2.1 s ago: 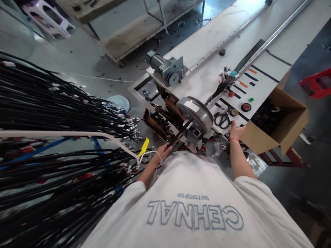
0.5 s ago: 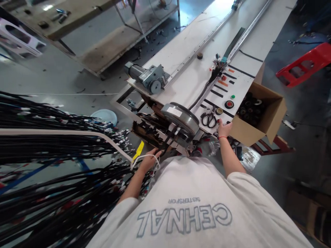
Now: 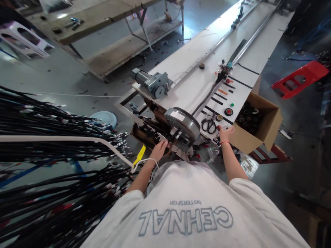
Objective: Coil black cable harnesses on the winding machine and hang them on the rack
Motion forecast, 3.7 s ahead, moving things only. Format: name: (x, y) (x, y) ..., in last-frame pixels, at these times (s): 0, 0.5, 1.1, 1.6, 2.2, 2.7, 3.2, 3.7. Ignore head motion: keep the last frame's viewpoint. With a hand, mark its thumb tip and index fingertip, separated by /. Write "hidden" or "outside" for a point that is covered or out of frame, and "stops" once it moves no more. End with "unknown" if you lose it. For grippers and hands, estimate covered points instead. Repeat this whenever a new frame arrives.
black cable harness: (195, 113) (201, 101) (190, 105) (190, 106) (192, 108) (195, 112) (196, 112) (196, 110)
black scissors: (209, 125) (208, 125) (207, 126) (172, 136) (211, 130) (207, 125) stops
left hand: (168, 141)/(169, 143) (172, 129)/(175, 134) (171, 124)/(166, 123) (169, 123)/(162, 117) (173, 132)/(175, 128) (182, 130)/(179, 137) (173, 139)/(175, 143) (166, 151)/(164, 159)
right hand: (221, 125)/(231, 125) (170, 102)/(178, 108) (208, 132)/(211, 129) (175, 132)/(176, 147) (209, 134)/(212, 135) (228, 108)/(232, 105) stops

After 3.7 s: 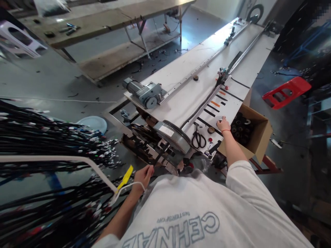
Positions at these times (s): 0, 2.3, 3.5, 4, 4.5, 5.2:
left hand: (153, 167)/(151, 175) (157, 163)/(157, 167) (150, 171)/(149, 176) (153, 168)/(153, 171) (160, 156)/(160, 160) (162, 163)/(161, 167)
right hand: (219, 122)/(223, 117) (212, 136)/(220, 141) (212, 136)/(220, 142) unknown

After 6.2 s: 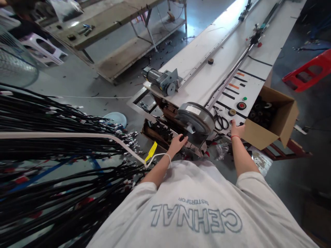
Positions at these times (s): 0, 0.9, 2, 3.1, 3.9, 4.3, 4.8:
black cable harness: (209, 101) (213, 98) (215, 91) (217, 90) (219, 85) stops
left hand: (187, 138)/(185, 141) (184, 141)/(184, 145) (180, 143)/(179, 147) (179, 140)/(179, 145) (186, 131)/(187, 138) (185, 131)/(182, 134) (188, 131)/(184, 136)

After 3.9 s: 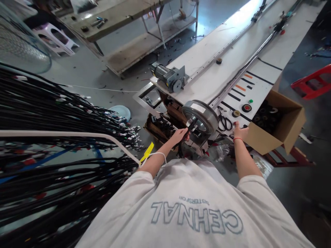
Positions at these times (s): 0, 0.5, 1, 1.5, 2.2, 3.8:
left hand: (189, 129)/(189, 136) (188, 129)/(184, 132) (191, 129)/(187, 134) (192, 131)/(190, 134) (189, 139)/(187, 143) (189, 128)/(189, 134)

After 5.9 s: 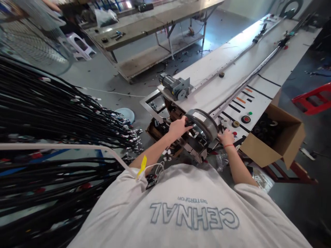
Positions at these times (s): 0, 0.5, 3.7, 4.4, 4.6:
black cable harness: (238, 87) (240, 88) (129, 144) (206, 106) (222, 102)
black scissors: (221, 129) (220, 146) (167, 166) (172, 180) (198, 177)
left hand: (193, 129)/(187, 124) (188, 128)/(184, 131) (151, 180)/(151, 176) (174, 181)/(177, 167) (185, 150)/(188, 148)
right hand: (219, 132)/(224, 131) (226, 146)/(224, 145) (167, 172)/(171, 174) (168, 182)/(172, 179) (189, 180)/(190, 179)

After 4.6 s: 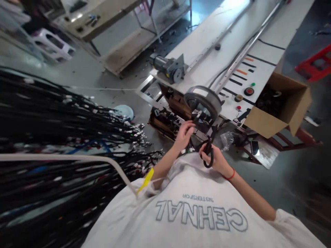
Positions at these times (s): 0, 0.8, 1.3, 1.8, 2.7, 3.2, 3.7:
black cable harness: (223, 72) (224, 74) (224, 73) (217, 79) (222, 80) (185, 135) (180, 130)
black scissors: (208, 149) (191, 138) (226, 107) (228, 103) stops
left hand: (192, 128)/(194, 126) (181, 117)/(183, 117) (181, 119)/(183, 123) (182, 123)/(180, 129) (184, 136)/(189, 135) unknown
right hand: (200, 153)/(201, 152) (184, 131)/(187, 147) (217, 107)/(221, 112) (213, 118)/(212, 125) (190, 118)/(193, 121) (188, 116)/(195, 123) unknown

